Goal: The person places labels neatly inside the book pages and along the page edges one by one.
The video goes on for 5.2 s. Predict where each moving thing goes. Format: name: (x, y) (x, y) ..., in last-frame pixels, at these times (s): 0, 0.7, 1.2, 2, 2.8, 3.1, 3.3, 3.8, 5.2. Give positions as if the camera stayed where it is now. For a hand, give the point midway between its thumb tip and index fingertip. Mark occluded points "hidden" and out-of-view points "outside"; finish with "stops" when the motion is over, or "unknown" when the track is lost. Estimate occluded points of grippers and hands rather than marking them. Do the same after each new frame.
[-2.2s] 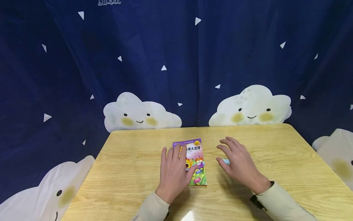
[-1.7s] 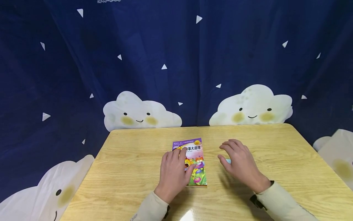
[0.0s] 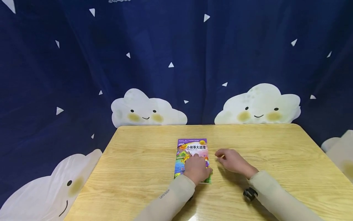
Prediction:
colorful children's storybook: (192, 160) (194, 160) (194, 160) (193, 159) (193, 159) (195, 158) (195, 158) (197, 156) (201, 161)
left hand: (207, 169) (208, 169) (206, 167) (204, 164) (200, 162) (202, 161) (201, 160) (199, 156) (182, 154)
right hand: (218, 157) (222, 157) (225, 158) (224, 159) (222, 160) (220, 160) (219, 161) (220, 161) (203, 165)

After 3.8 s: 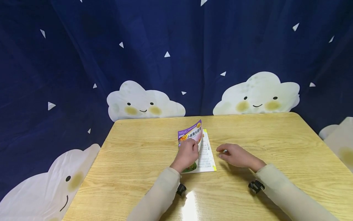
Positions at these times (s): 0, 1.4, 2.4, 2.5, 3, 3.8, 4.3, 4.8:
left hand: (198, 149) (181, 147) (182, 156) (186, 157) (189, 154) (194, 155) (196, 160) (194, 157)
right hand: (219, 153) (203, 157) (198, 157) (198, 157) (203, 161) (203, 162) (206, 162) (209, 162)

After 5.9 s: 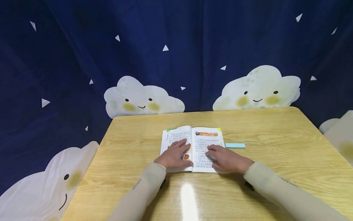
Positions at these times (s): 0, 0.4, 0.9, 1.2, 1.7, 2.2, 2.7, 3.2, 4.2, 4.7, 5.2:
left hand: (193, 154) (193, 154) (196, 157) (196, 155) (196, 156) (197, 157) (196, 157) (189, 150) (183, 150) (184, 151) (186, 152)
right hand: (211, 159) (210, 159) (211, 159) (211, 158) (213, 157) (215, 157) (220, 159) (220, 159) (228, 149) (240, 145) (242, 146)

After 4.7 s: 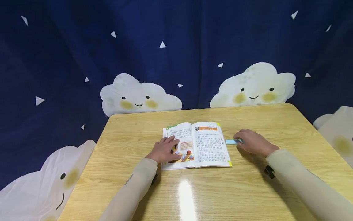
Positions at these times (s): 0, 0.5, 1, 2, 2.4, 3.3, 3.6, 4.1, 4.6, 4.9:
light blue sticky label pad: (234, 142) (237, 142) (240, 141) (244, 140) stops
right hand: (237, 142) (239, 142) (243, 141) stops

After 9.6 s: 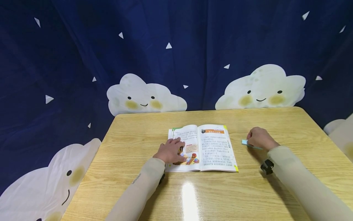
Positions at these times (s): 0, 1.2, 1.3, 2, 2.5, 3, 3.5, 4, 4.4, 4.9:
single light blue sticky label: hidden hidden hidden hidden (245, 141) (245, 141) (242, 142) (232, 136) (229, 134) (227, 134)
right hand: (250, 142) (250, 142) (250, 142) (250, 142) (249, 141) (249, 141) (246, 141) (236, 136) (233, 133) (231, 133)

